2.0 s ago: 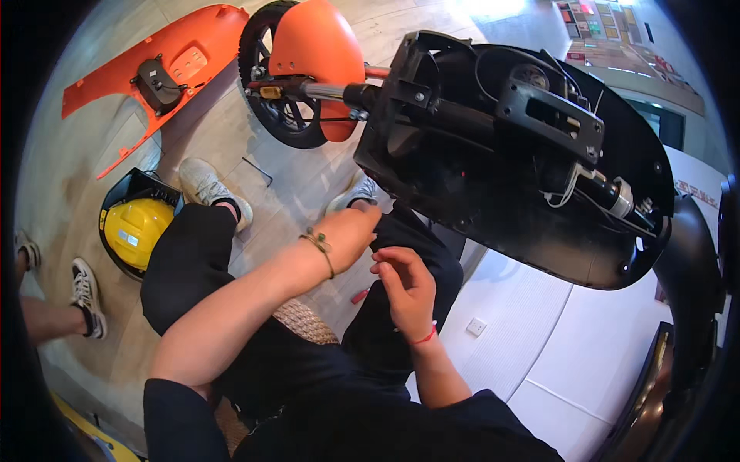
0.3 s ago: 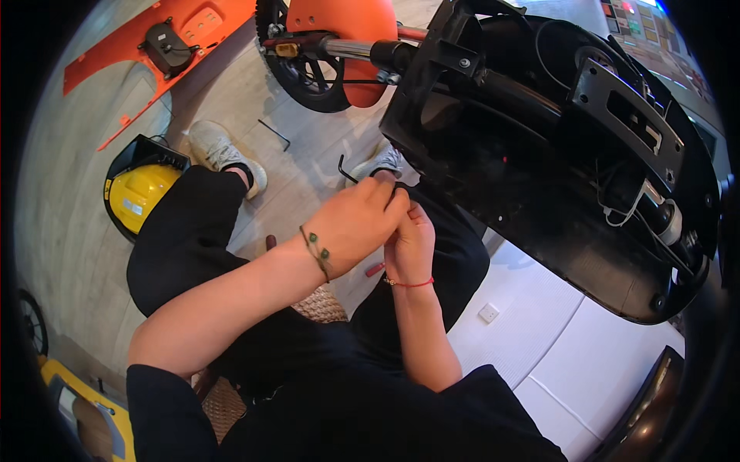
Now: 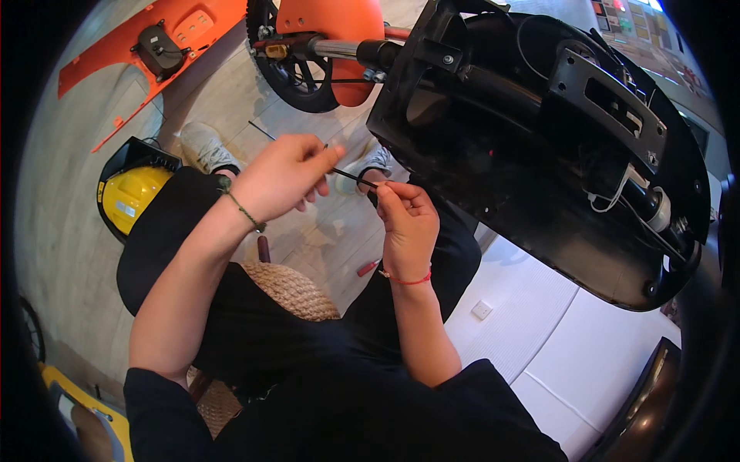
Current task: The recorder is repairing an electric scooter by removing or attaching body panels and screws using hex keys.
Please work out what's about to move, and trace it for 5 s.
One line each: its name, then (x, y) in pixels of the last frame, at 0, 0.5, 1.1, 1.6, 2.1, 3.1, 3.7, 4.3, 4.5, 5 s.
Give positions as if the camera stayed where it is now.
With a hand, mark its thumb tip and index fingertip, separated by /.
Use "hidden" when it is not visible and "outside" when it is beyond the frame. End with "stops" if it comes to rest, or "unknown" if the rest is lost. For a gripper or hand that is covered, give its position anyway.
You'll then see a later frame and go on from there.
black L-shaped hex key: (350, 176) (360, 157) (370, 152) (370, 148) (371, 147) (371, 147) (362, 145) (369, 148) (361, 143) (371, 144)
left hand: (341, 152)/(324, 161) (352, 142)/(350, 157) (362, 140)/(365, 148) (362, 135)/(368, 142) (359, 131)/(364, 140) (355, 144)/(367, 142) (334, 113)/(338, 152) (349, 138)/(334, 149) (330, 127)/(318, 157) (344, 133)/(351, 128)
right hand: (386, 190)/(387, 185) (405, 169)/(398, 160) (412, 169)/(403, 161) (411, 167)/(402, 160) (406, 167)/(401, 161) (396, 163)/(389, 156) (383, 157)/(377, 149) (369, 151)/(356, 144) (364, 147)/(353, 141) (365, 147)/(354, 137)

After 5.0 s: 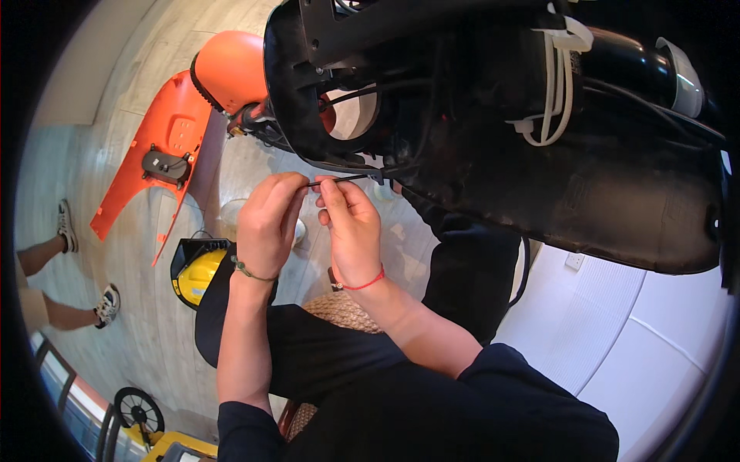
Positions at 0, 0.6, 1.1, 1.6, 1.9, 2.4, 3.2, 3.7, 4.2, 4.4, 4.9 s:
left hand: (301, 187)/(303, 181) (301, 196)/(307, 201) (277, 176)/(288, 204) (297, 182)/(307, 214) (309, 196)/(310, 191) (289, 181)/(299, 214) (309, 204)/(314, 188) (309, 182)/(313, 209) (305, 189)/(302, 191) (301, 183)/(313, 211) (315, 195)/(308, 184)
right hand: (330, 185)/(319, 180) (330, 185)/(318, 180) (326, 189)/(315, 185) (331, 186)/(318, 182) (330, 187)/(316, 184) (335, 180)/(318, 178) (335, 185)/(320, 192) (342, 176)/(324, 180) (343, 174)/(325, 176) (346, 176)/(327, 176) (347, 180)/(328, 181)

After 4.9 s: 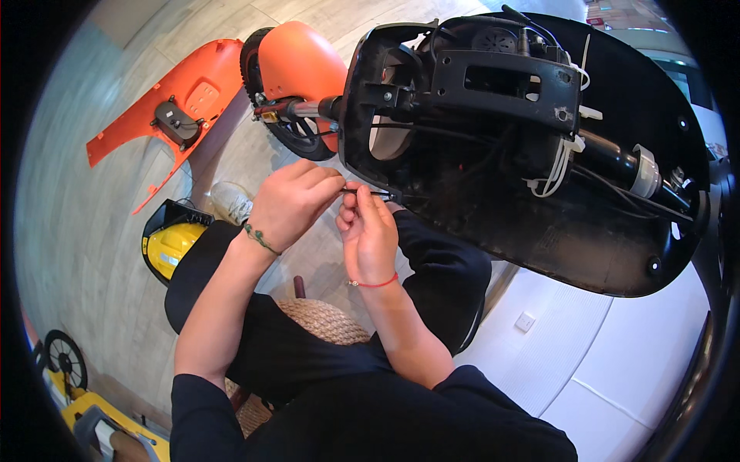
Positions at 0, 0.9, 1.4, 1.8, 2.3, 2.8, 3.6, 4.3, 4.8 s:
left hand: (336, 193)/(335, 182) (336, 187)/(337, 203) (338, 193)/(339, 183) (334, 179)/(335, 210) (332, 203)/(330, 198) (340, 184)/(333, 215) (341, 196)/(338, 188) (347, 198)/(344, 227) (336, 194)/(330, 184)

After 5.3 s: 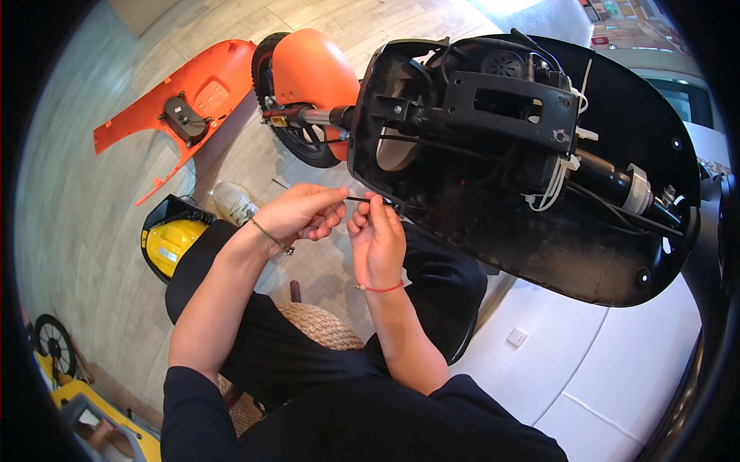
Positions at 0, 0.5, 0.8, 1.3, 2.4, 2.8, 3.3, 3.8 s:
left hand: (345, 189)/(335, 220) (342, 205)/(342, 200) (341, 190)/(336, 208) (348, 202)/(342, 208) (353, 203)/(342, 199) (347, 186)/(341, 220) (352, 189)/(345, 218) (343, 209)/(338, 201)

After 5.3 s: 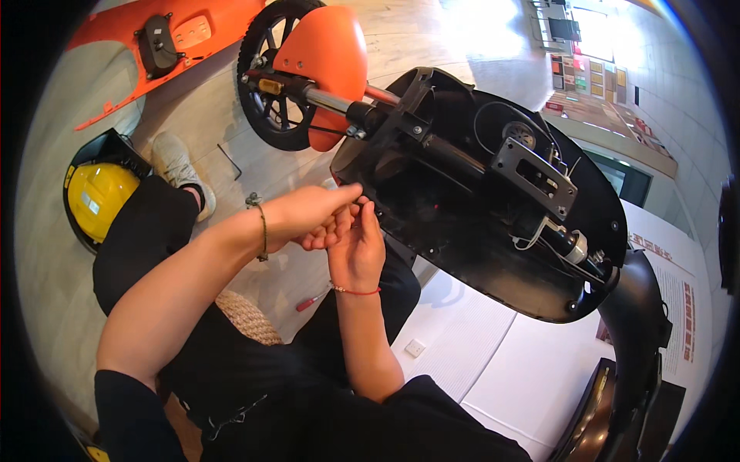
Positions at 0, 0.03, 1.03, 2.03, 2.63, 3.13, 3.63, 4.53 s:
left hand: (360, 189)/(338, 228) (360, 191)/(339, 229) (336, 198)/(319, 194) (354, 201)/(344, 207) (355, 210)/(339, 212) (356, 194)/(338, 221) (333, 208)/(328, 203) (261, 272)/(259, 260)
right hand: (374, 206)/(357, 199) (374, 206)/(357, 199) (367, 203)/(353, 197) (372, 203)/(361, 199) (375, 198)/(357, 197) (373, 196)/(353, 199) (377, 203)/(363, 200) (282, 340)/(281, 330)

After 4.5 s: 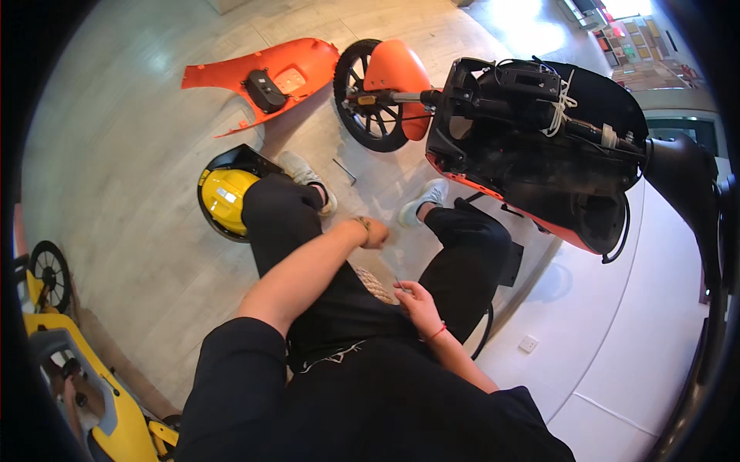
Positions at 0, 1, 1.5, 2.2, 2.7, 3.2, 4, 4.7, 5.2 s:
hex key set in red holder: hidden (464, 327) (464, 327) (464, 327) (460, 324) (466, 337) (476, 337) stops
silver wrench: hidden hidden (472, 321) (472, 321) (472, 321) (472, 321) (458, 329) (466, 332) (466, 332)
left hand: (378, 245)/(376, 238) (352, 250)/(349, 244) (437, 269)/(428, 283) (483, 190)/(472, 186) (427, 147)/(413, 133) (422, 140)/(407, 133) (437, 160)/(424, 158) stops
right hand: (395, 293)/(394, 287) (394, 296)/(389, 286) (436, 300)/(426, 296) (451, 335)/(453, 338) (447, 327)/(451, 330) (452, 340)/(457, 342) (445, 339)/(445, 338) (474, 278)/(468, 275) (435, 279)/(434, 281)

